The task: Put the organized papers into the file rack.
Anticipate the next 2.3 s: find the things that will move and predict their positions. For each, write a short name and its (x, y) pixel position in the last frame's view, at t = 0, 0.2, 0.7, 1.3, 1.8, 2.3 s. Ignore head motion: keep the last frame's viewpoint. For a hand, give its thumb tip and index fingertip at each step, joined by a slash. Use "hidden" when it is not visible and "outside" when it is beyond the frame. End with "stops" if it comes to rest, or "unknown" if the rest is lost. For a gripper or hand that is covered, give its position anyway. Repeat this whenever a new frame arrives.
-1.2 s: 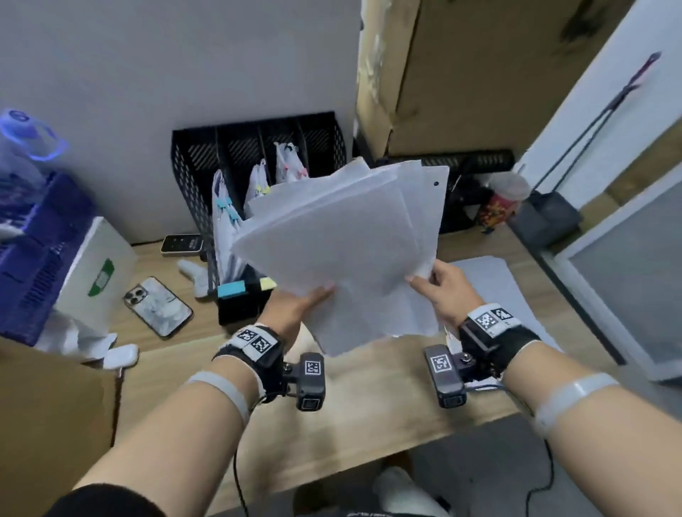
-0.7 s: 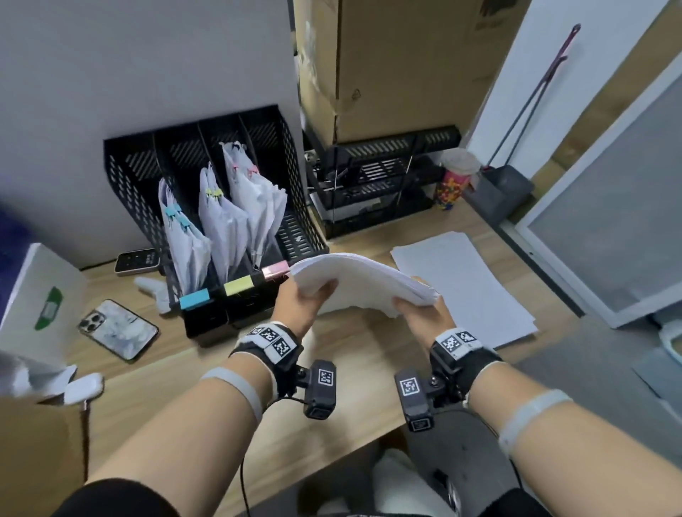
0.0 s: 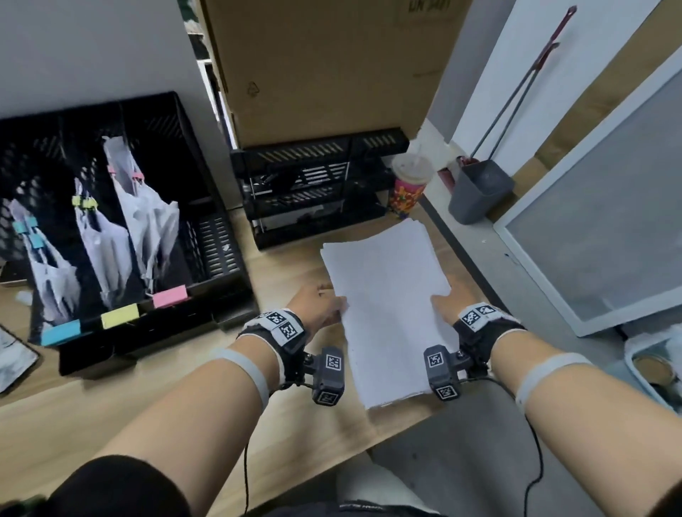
sheaf of white papers: (388, 307) (390, 315) (390, 312) (394, 221) (368, 257) (229, 201)
left hand: (346, 305)/(343, 297) (360, 307)/(343, 316) (358, 304)/(350, 300) (364, 237)/(354, 216) (330, 253)/(325, 251) (197, 240)/(192, 218)
right hand: (435, 298)/(433, 287) (428, 304)/(444, 287) (425, 313)/(426, 315) (432, 245)/(430, 240) (383, 286)/(391, 277) (271, 208)/(287, 226)

